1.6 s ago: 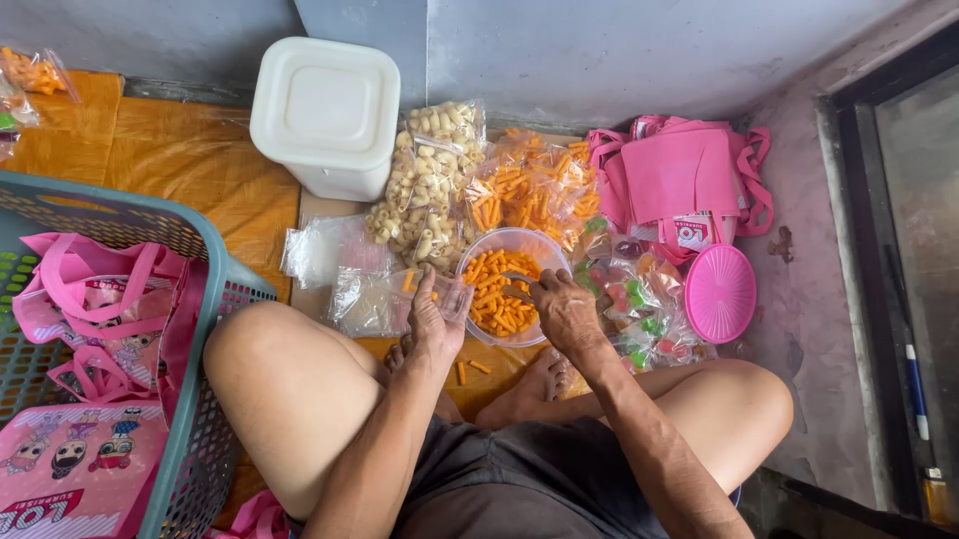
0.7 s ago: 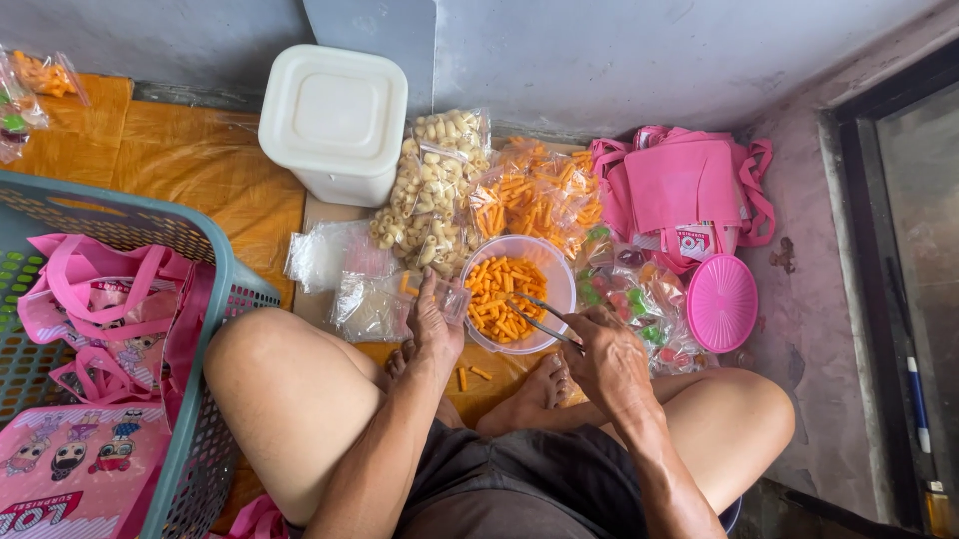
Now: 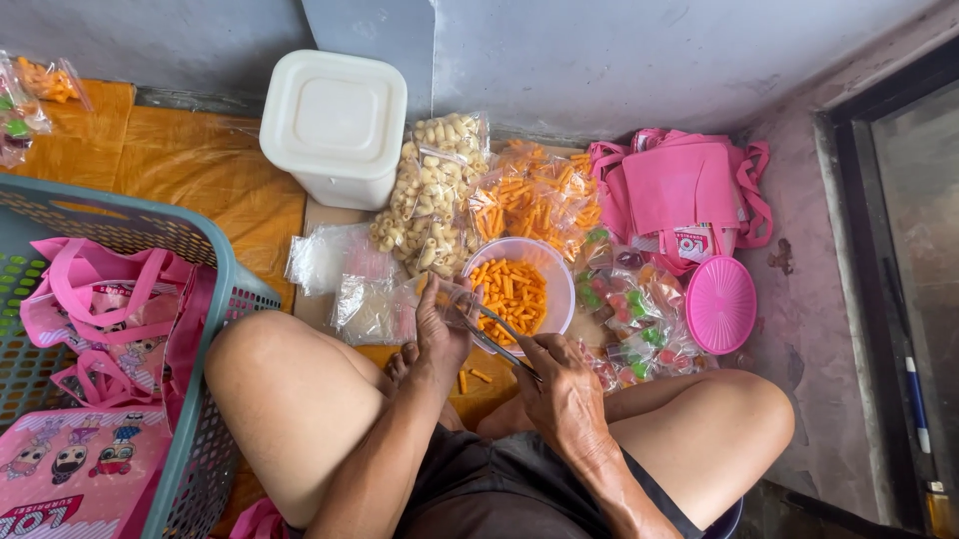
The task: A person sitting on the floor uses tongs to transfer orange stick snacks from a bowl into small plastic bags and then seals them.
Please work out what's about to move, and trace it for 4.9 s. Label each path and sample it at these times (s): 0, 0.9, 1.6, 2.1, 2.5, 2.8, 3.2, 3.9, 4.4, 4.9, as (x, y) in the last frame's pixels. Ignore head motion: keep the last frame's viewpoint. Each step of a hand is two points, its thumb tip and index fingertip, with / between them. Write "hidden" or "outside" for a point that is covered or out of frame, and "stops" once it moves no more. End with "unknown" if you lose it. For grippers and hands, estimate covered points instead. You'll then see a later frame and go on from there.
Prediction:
metal tongs: (501, 338) (519, 315) (504, 332) (547, 311) (526, 298) (547, 314) (512, 328) (512, 334) (540, 280) (562, 306)
left hand: (431, 276)/(438, 276) (439, 272)/(449, 282) (465, 277)/(470, 284) (449, 275)/(453, 281) (449, 278)/(452, 282) (446, 276)/(449, 279) (463, 284)/(465, 279) (440, 273)/(456, 277) (440, 271)/(447, 281) (429, 268)/(442, 275)
right hand: (521, 372)/(520, 338) (541, 330)/(535, 320) (517, 359)/(520, 332) (554, 336)/(567, 316) (530, 324)/(540, 317) (556, 338)/(564, 324) (534, 356)/(533, 333) (525, 370)/(533, 334) (559, 308)/(554, 294) (579, 338)/(581, 314)

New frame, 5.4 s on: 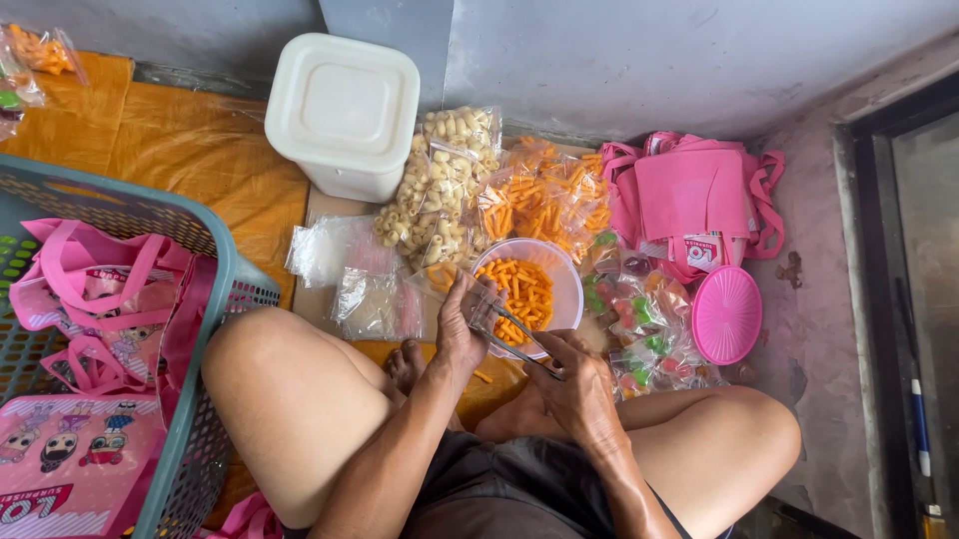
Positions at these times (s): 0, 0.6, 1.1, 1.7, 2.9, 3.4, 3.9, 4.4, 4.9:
metal tongs: (514, 334) (553, 290) (581, 317) (573, 318) (544, 289) (511, 323) (547, 301) (559, 323) (525, 326)
left hand: (461, 276)/(469, 276) (458, 273)/(465, 277) (447, 268)/(455, 273) (447, 268)/(455, 272) (452, 271)/(460, 279) (445, 263)/(458, 271) stops
right hand: (533, 370)/(536, 337) (571, 318)/(572, 303) (595, 355)/(601, 323) (584, 346)/(590, 329) (561, 310)/(559, 299) (537, 360)/(533, 333) (551, 324)/(563, 312) (574, 357)/(580, 335) (543, 369)/(553, 326)

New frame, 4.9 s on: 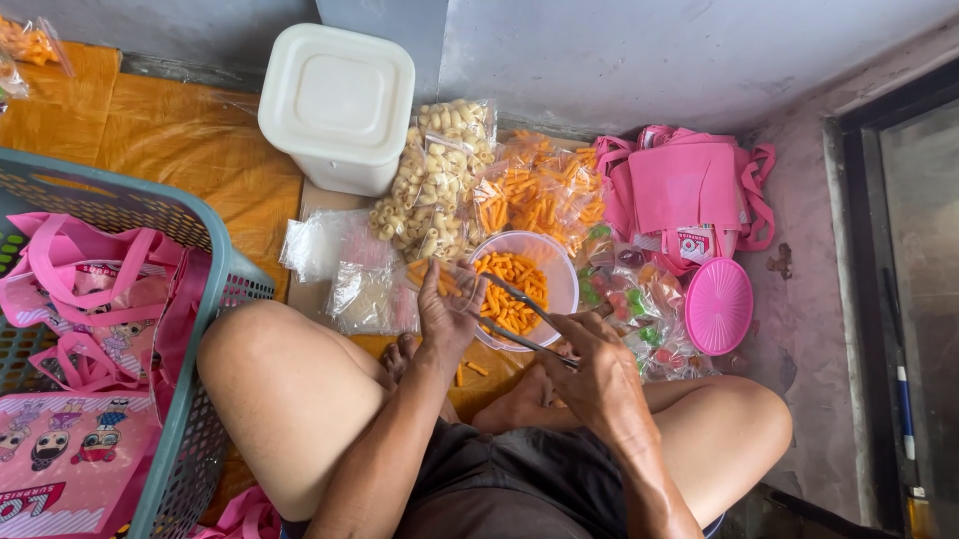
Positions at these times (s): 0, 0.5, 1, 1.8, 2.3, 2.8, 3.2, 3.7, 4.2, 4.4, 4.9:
metal tongs: (518, 317) (520, 285) (552, 307) (544, 332) (524, 329) (549, 321) (519, 321) (524, 317) (520, 324) (529, 329) (517, 317)
right hand: (537, 359)/(546, 318) (528, 304)/(537, 290) (579, 343)/(586, 325) (561, 362)/(564, 336) (546, 346)/(543, 337) (577, 356)/(571, 324) (542, 358)/(541, 327) (545, 355)/(549, 325) (529, 344)/(532, 329) (542, 351)/(544, 337) (531, 338)/(532, 326)

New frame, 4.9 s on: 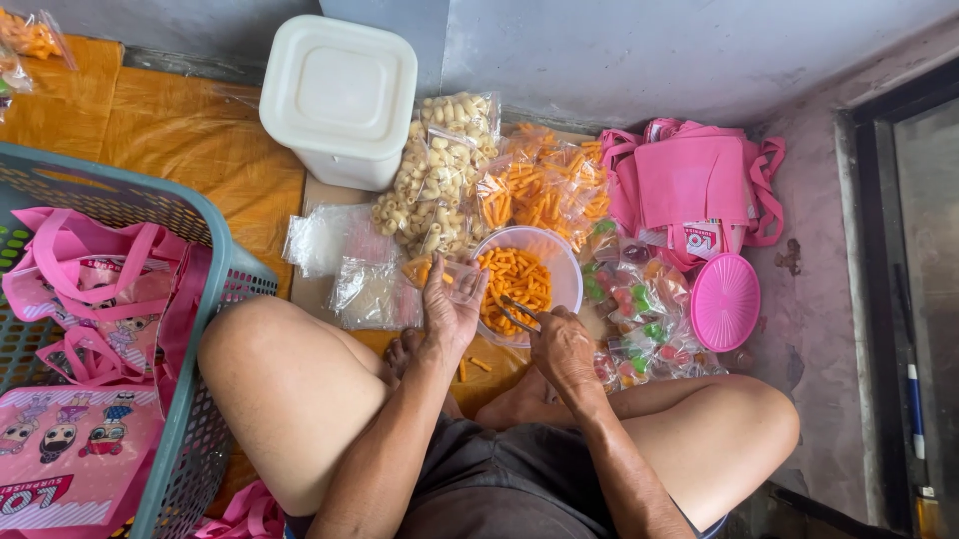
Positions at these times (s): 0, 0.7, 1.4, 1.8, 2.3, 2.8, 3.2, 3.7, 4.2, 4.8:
metal tongs: (520, 313) (541, 324) (516, 324) (555, 330) (511, 320) (523, 313) (547, 314) (506, 313) (514, 315) (526, 323)
left hand: (435, 252)/(446, 258) (459, 257)/(467, 258) (440, 256)/(445, 255) (440, 257)/(443, 257) (464, 265)/(471, 263) (444, 260)/(448, 261) (440, 258)/(443, 259) (453, 260)/(462, 264) (449, 258)/(460, 262) (448, 259)/(451, 260)
right hand: (534, 334)/(535, 321) (565, 358)/(563, 330) (528, 343)/(537, 328) (568, 361)/(571, 337) (532, 350)/(530, 319) (533, 332)/(540, 321) (560, 337)/(565, 318) (520, 344)/(524, 316) (529, 347)/(535, 319) (560, 336)/(545, 329)

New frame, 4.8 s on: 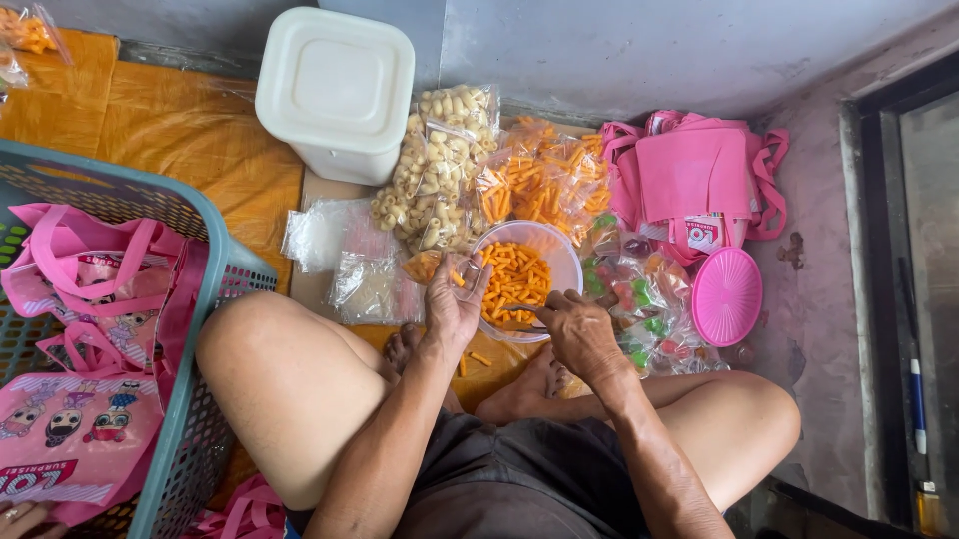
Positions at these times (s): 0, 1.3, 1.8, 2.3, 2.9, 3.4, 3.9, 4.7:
metal tongs: (524, 316) (519, 309) (536, 306) (528, 315) (506, 306) (561, 284) (565, 295) (576, 321)
small clear plastic snack bag: (441, 269) (447, 271) (427, 267) (429, 271) (449, 273) (436, 268) (458, 259) (548, 304)
left hand: (446, 253)/(449, 254) (445, 252)/(463, 252) (421, 245)/(434, 246) (424, 248)/(435, 254) (443, 249)/(456, 252) (434, 247)/(443, 246) (494, 266)/(490, 245) (508, 262)/(538, 229)
right hand: (558, 328)/(544, 322) (540, 342)/(535, 311) (553, 333)/(557, 311) (540, 337)/(545, 319) (523, 342)/(525, 308) (572, 316)/(588, 290) (528, 270)/(522, 286) (586, 264)/(577, 233)

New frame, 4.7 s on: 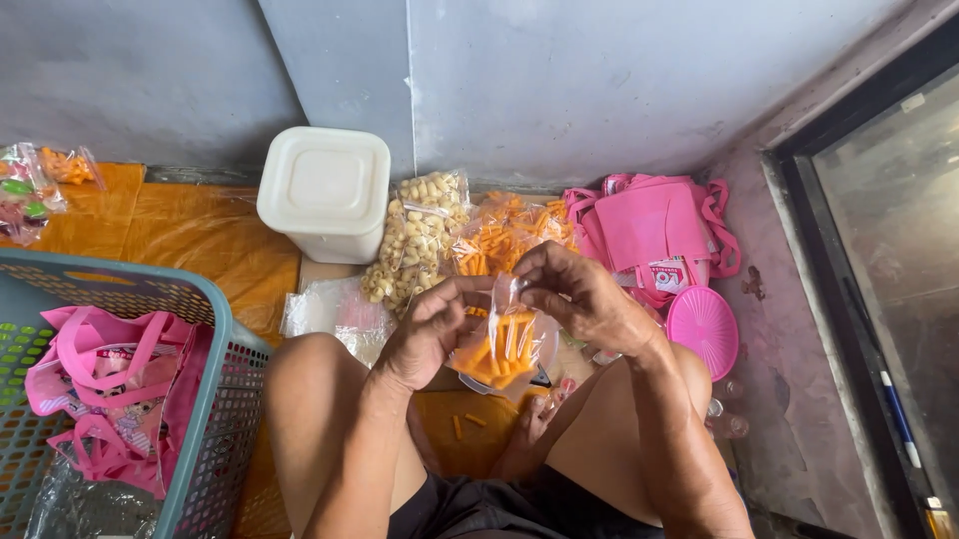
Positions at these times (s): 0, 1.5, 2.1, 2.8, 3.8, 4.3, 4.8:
small clear plastic snack bag: (502, 338) (504, 259) (497, 259) (496, 265) (497, 263) (510, 265) (507, 257)
left hand: (460, 304)/(491, 279) (495, 236)/(494, 228) (493, 242)/(477, 209) (497, 247)/(477, 210) (492, 245)/(464, 216) (499, 254)/(476, 210) (474, 248)/(452, 209)
right hand: (529, 301)/(518, 276) (546, 226)/(542, 237) (524, 236)/(534, 221) (509, 246)/(526, 230) (524, 249)/(543, 233) (532, 241)/(550, 230) (541, 233)/(565, 227)

